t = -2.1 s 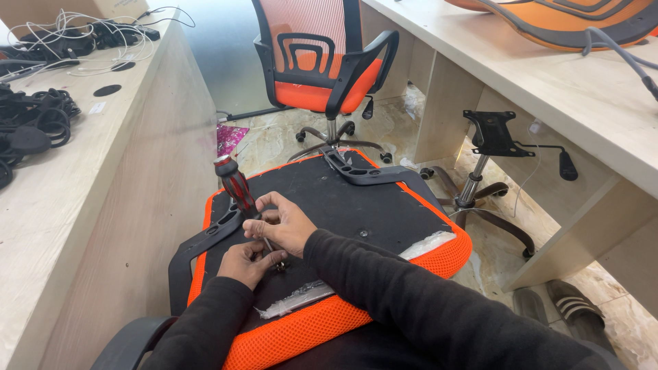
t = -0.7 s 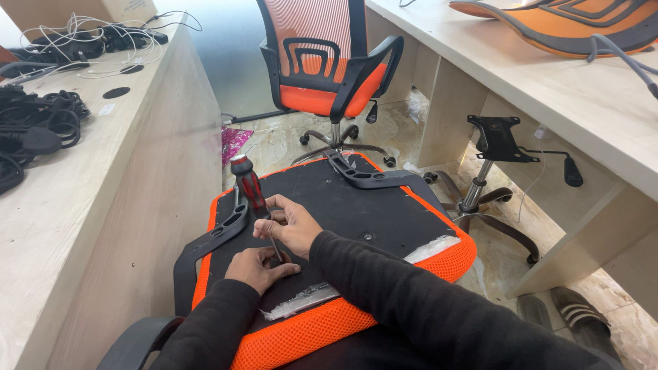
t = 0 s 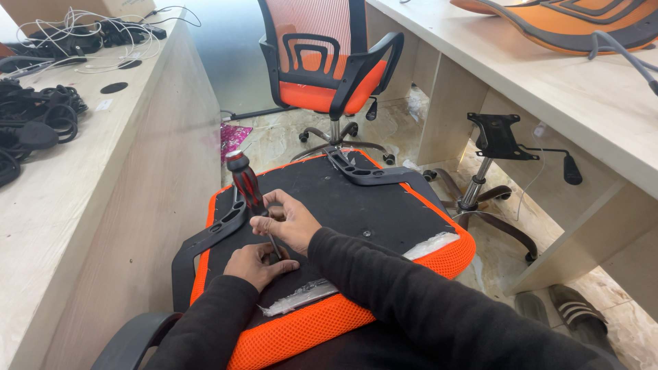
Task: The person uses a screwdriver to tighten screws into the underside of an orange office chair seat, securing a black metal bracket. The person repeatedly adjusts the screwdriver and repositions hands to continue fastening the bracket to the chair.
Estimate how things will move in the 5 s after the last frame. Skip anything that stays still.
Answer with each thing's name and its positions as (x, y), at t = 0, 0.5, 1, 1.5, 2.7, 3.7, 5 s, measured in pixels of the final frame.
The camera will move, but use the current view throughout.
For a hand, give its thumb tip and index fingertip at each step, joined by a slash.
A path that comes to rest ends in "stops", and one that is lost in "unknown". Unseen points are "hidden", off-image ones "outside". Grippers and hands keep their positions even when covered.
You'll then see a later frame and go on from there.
red and black screwdriver: (255, 200) (255, 200) (250, 198) (256, 201) (252, 197) (257, 198) (212, 206)
left hand: (297, 267)/(282, 264) (297, 268)/(282, 265) (297, 265)/(281, 263) (298, 265)/(282, 263) (280, 246)/(281, 250) (290, 253)/(271, 262) (241, 226)/(250, 250)
right hand: (256, 219)/(259, 209) (261, 213)/(255, 212) (257, 216)/(252, 209) (257, 220)/(260, 208) (259, 210)/(253, 210) (254, 220)/(251, 212) (268, 273)/(276, 257)

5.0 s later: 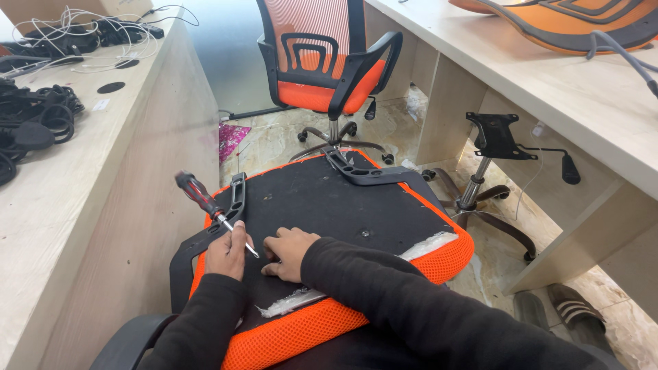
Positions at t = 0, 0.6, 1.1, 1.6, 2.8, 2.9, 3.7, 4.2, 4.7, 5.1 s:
red and black screwdriver: (210, 206) (235, 217) (257, 221) (266, 227) (257, 223) (257, 223) (258, 220) (256, 221) (259, 217) (266, 215)
left hand: (239, 225)/(248, 250) (252, 238)/(254, 258) (263, 245)/(263, 254) (267, 250)/(261, 266) (261, 246)/(258, 262) (260, 245)/(257, 262) (262, 246)/(260, 262) (260, 247)/(259, 264) (261, 245)/(260, 260) (265, 244)/(264, 261)
right hand: (267, 273)/(274, 256) (274, 267)/(269, 261) (277, 272)/(277, 266) (275, 267)/(283, 250) (281, 268)/(277, 264) (282, 269)/(274, 268) (275, 272)/(279, 265) stops

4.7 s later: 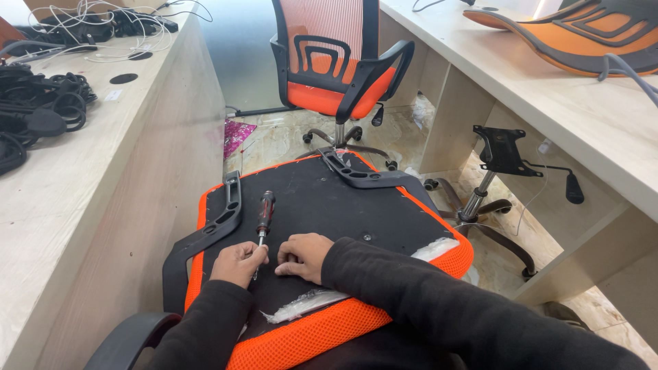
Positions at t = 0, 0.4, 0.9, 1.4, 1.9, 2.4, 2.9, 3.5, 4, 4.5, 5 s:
red and black screwdriver: (264, 220) (271, 218) (276, 220) (276, 220) (277, 217) (271, 207) (301, 214) (300, 211) (299, 210) (296, 208) (294, 209)
left hand: (265, 248)/(263, 264) (269, 248)/(267, 265) (272, 247)/(271, 262) (272, 247)/(272, 262) (273, 246)/(272, 260) (268, 240)/(265, 249) (278, 239)/(274, 249) (277, 236)/(276, 250) (276, 235)/(276, 249) stops
right hand: (278, 274)/(282, 265) (277, 273)/(284, 264) (283, 268)/(282, 266) (277, 272)/(283, 263) (282, 269)/(281, 264) (281, 270)/(278, 265) (290, 269)/(283, 265) (290, 271)/(300, 254) (291, 269)/(286, 266) (288, 264)/(288, 260) (293, 265)/(282, 256)

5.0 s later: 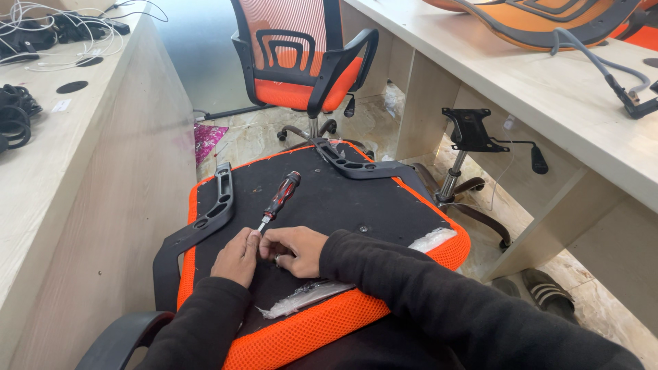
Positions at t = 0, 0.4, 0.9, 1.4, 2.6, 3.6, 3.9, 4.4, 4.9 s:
right hand: (278, 262)/(266, 254) (284, 258)/(268, 261) (282, 259)/(268, 261) (287, 264)/(270, 267) (282, 263)/(268, 264) (275, 262)/(275, 258) (271, 266)/(266, 256) (273, 260)/(277, 255) (273, 261)/(269, 256)

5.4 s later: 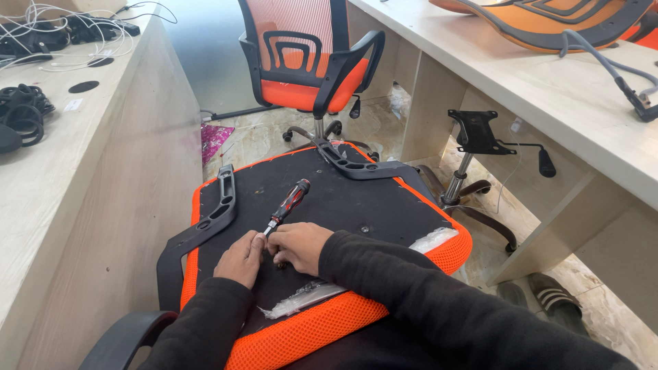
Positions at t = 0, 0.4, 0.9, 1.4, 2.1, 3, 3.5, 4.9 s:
red and black screwdriver: (282, 211) (282, 207) (260, 196) (272, 200) (263, 199) (250, 209) (248, 195) (260, 198)
small metal bolt: (279, 264) (274, 252) (263, 237) (253, 253) hidden hidden hidden hidden
small metal bolt: hidden hidden hidden hidden hidden (251, 246) (284, 255) (280, 249)
left hand: (259, 234)/(260, 250) (257, 235)/(259, 250) (247, 226)/(252, 234) (254, 227)/(263, 234) (244, 224)/(254, 234) (242, 226)/(251, 233) (243, 224)/(250, 237) (247, 225)/(254, 240)
right hand: (276, 260)/(276, 253) (278, 248)/(270, 243) (266, 241)/(269, 233) (258, 245)/(265, 242) (260, 257)/(260, 245) (253, 253)/(256, 240) (274, 242)/(270, 241) (273, 269)/(282, 259)

